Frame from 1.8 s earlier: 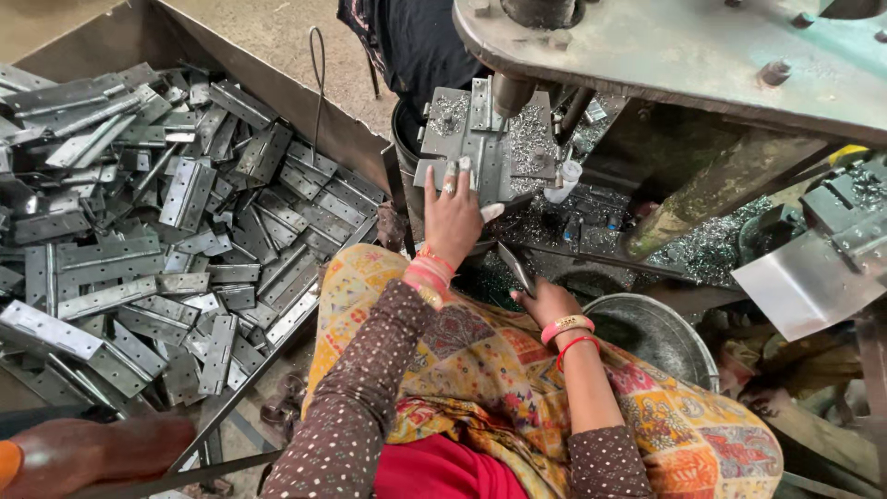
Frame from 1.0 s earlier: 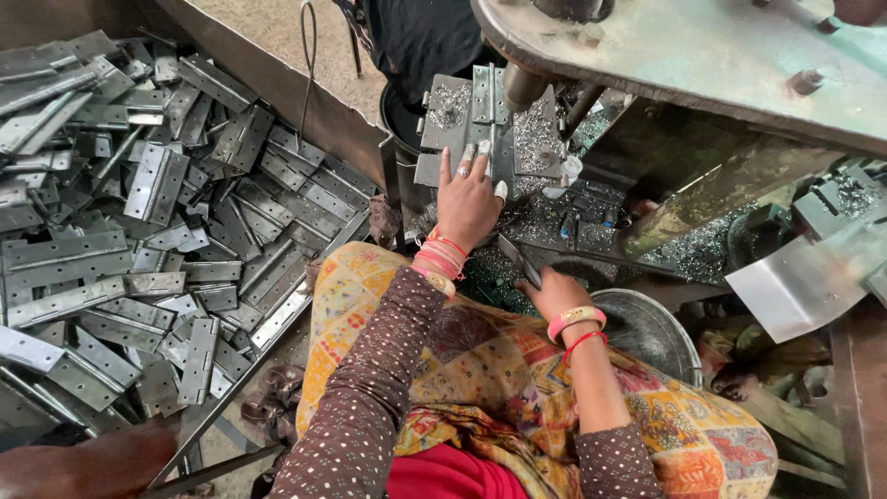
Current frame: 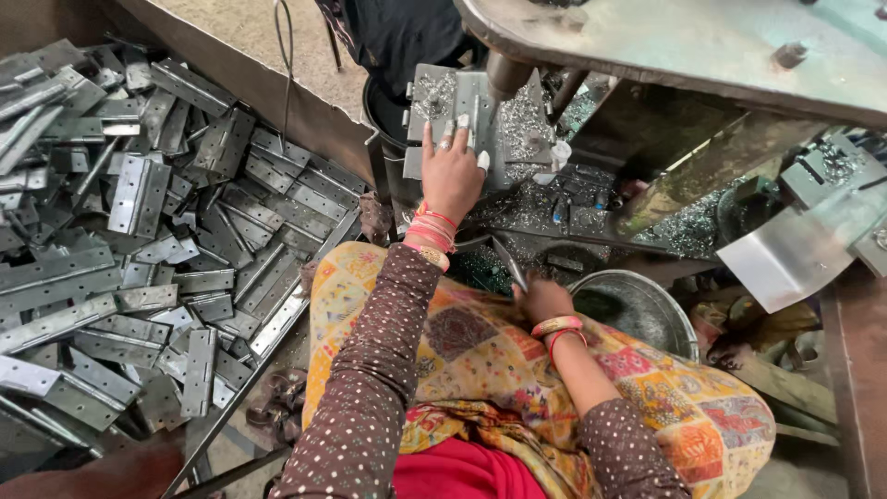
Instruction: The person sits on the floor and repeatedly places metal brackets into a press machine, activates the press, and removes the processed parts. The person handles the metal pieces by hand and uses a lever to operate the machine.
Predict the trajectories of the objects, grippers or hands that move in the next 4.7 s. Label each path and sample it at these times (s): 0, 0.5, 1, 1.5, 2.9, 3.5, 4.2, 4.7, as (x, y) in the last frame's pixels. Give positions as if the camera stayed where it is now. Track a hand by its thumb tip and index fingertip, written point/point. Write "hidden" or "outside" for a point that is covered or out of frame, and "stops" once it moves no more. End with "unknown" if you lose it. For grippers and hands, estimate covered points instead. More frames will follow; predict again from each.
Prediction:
steel hinge with holes: (474, 118) (477, 123) (478, 106) (478, 101) (481, 194) (446, 153) (469, 149) (473, 136)
left hand: (479, 173)/(470, 165) (478, 167)/(471, 164) (481, 158)/(475, 158) (479, 170)/(475, 170) (473, 219)/(478, 198) (460, 175)/(460, 164) (475, 189)/(462, 176) (471, 181)/(465, 175)
right hand: (515, 289)/(532, 289) (518, 280)/(539, 276) (515, 280)/(536, 280) (508, 289)/(526, 287) (520, 264)/(533, 256) (517, 263)/(527, 253) (505, 291)/(520, 282) (509, 279)/(530, 272)

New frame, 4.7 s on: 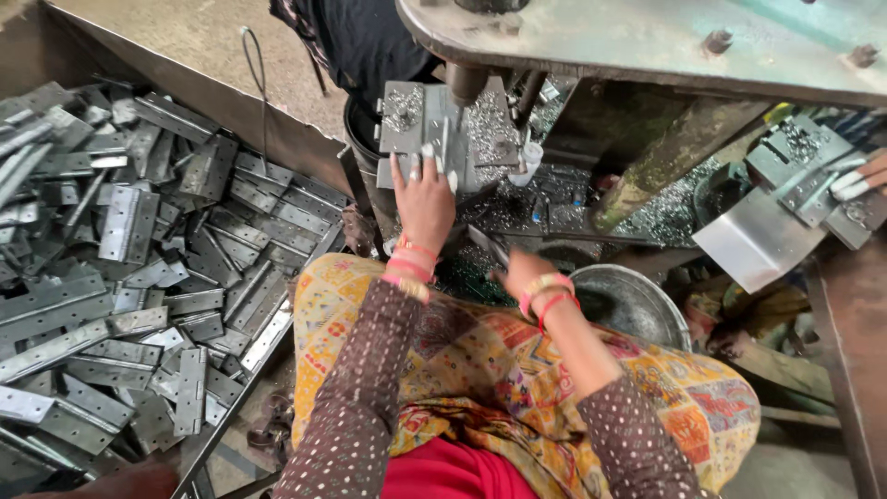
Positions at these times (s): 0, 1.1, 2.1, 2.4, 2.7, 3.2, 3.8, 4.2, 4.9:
steel hinge with holes: (443, 140) (442, 114) (420, 103) (429, 101) stops
steel hinge with holes: (139, 322) (139, 322) (139, 322) (139, 322) (139, 322) (188, 320) (234, 312) (234, 298) (283, 202)
left hand: (443, 183)/(438, 177) (448, 158)/(444, 165) (427, 159)/(426, 145) (249, 270)/(244, 270) (143, 324)/(146, 308) (214, 322)/(222, 310) (248, 329)/(247, 305) (240, 318)/(241, 298) (283, 227)/(280, 207)

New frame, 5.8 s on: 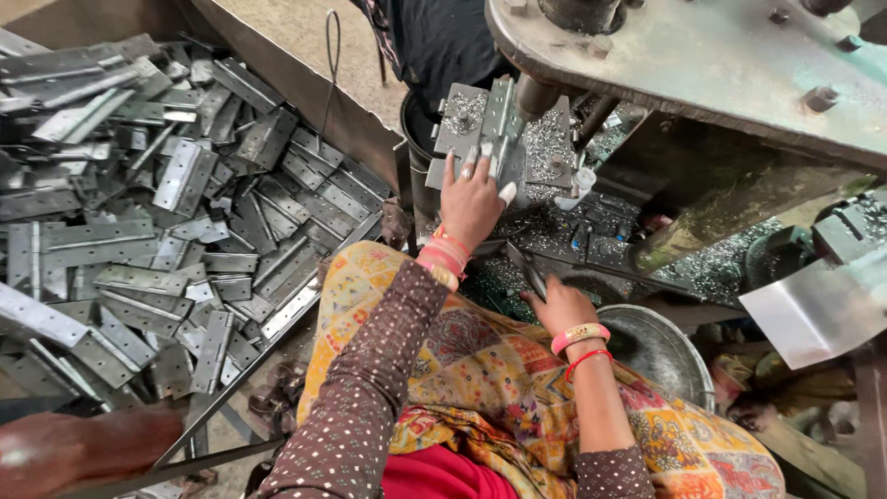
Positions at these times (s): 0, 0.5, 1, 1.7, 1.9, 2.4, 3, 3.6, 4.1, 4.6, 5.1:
steel hinge with holes: (504, 105) (505, 89) (505, 82) hidden hidden hidden hidden hidden hidden hidden hidden
steel hinge with holes: (488, 159) (496, 151) (498, 138) (502, 120) (509, 121) (508, 109) (506, 161) (510, 134) (487, 155) (486, 164) (499, 152)
left hand: (505, 192)/(488, 185) (504, 190)/(490, 179) (510, 167)/(493, 161) (507, 158)/(501, 155) (510, 167)/(503, 166) (500, 147)/(495, 154) (504, 218)/(498, 207) (513, 150)/(513, 136) (474, 169)/(462, 138) (503, 191)/(482, 171) (497, 193)/(489, 183)

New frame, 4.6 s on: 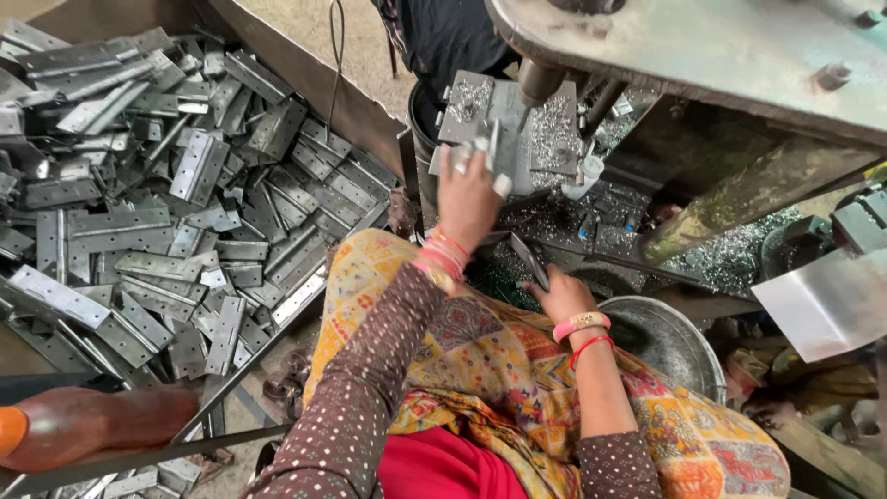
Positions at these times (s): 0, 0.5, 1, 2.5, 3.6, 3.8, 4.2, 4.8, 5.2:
steel hinge with holes: (489, 152) (502, 140) (503, 139) (510, 100) (509, 91) stops
steel hinge with holes: (224, 335) (224, 335) (224, 335) (224, 335) (196, 311) (218, 319) (317, 202) (514, 171) (502, 146)
left hand: (505, 179)/(485, 159) (499, 181)/(491, 172) (506, 165)/(493, 154) (506, 144)/(497, 147) (238, 312)/(237, 304) (248, 325)/(247, 323) (329, 222)/(327, 208) (518, 203)/(495, 181) (504, 169)/(494, 156)

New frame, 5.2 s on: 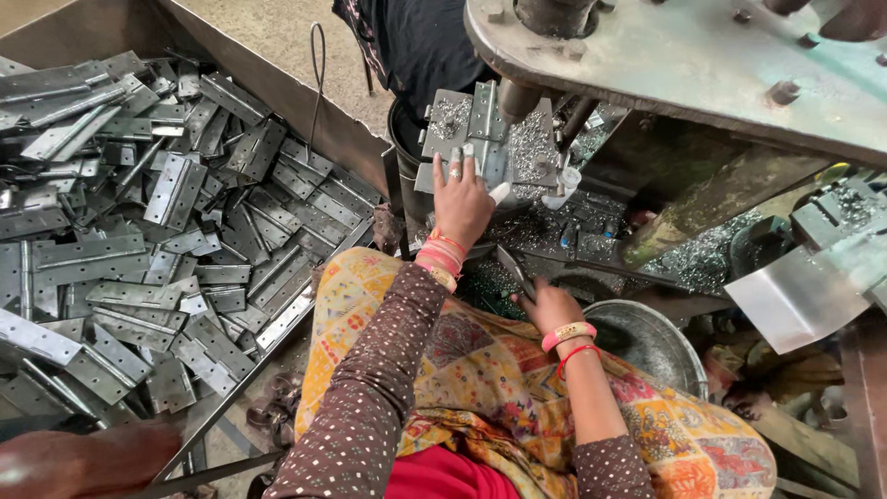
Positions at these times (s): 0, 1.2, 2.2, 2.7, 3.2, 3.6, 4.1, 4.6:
steel hinge with holes: (482, 166) (486, 164) (483, 147) (482, 125) (492, 127) (483, 127) (491, 202) (473, 168)
left hand: (485, 187)/(474, 175) (483, 202)/(473, 191) (482, 184)/(473, 175) (482, 172)/(477, 176) (485, 167)/(478, 171) (480, 166)/(473, 167) (482, 224)/(480, 212) (484, 186)/(468, 173)
right hand: (514, 295)/(537, 291) (511, 314)/(528, 314) (511, 304)/(529, 302) (511, 302)/(527, 304) (519, 309)/(538, 309) (513, 304)/(534, 302) (516, 276)/(534, 276) (514, 279)/(532, 278)

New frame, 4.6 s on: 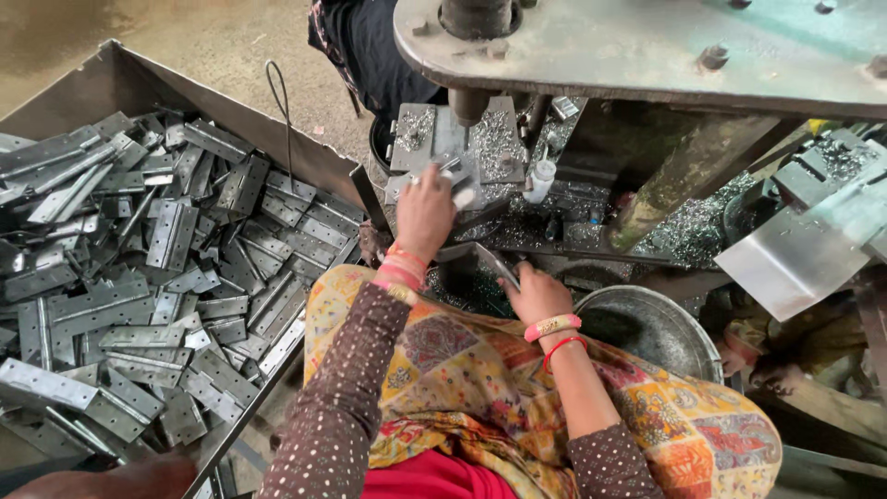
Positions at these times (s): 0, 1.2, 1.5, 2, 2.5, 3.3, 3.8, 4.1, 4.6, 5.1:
metal press lever handle: (498, 265) (507, 278) (507, 273) (507, 274) (507, 277) (511, 287) (501, 266) (503, 266) (508, 261) (504, 267)
steel hinge with holes: (443, 175) (457, 168) (455, 154) (461, 158) (457, 134) (443, 130) (452, 114) stops
steel hinge with holes: (218, 388) (218, 388) (218, 388) (218, 388) (218, 388) (218, 388) (199, 384) (209, 379) (208, 335) (385, 165)
left hand: (457, 191)/(440, 180) (460, 194)/(445, 193) (451, 186)/(448, 186) (460, 187)/(452, 185) (456, 179)/(452, 180) (446, 187)/(443, 182) (222, 396)/(210, 396) (237, 381)/(209, 383) (239, 341)/(230, 327) (425, 196)/(426, 187)
right hand: (501, 277)/(521, 274) (506, 300)/(525, 296) (510, 294)/(531, 291) (510, 297)/(534, 295) (510, 301)/(528, 297) (508, 306)/(531, 299) (502, 287)/(527, 283) (502, 286)/(526, 282) (510, 285)/(533, 278) (505, 291)/(525, 284)

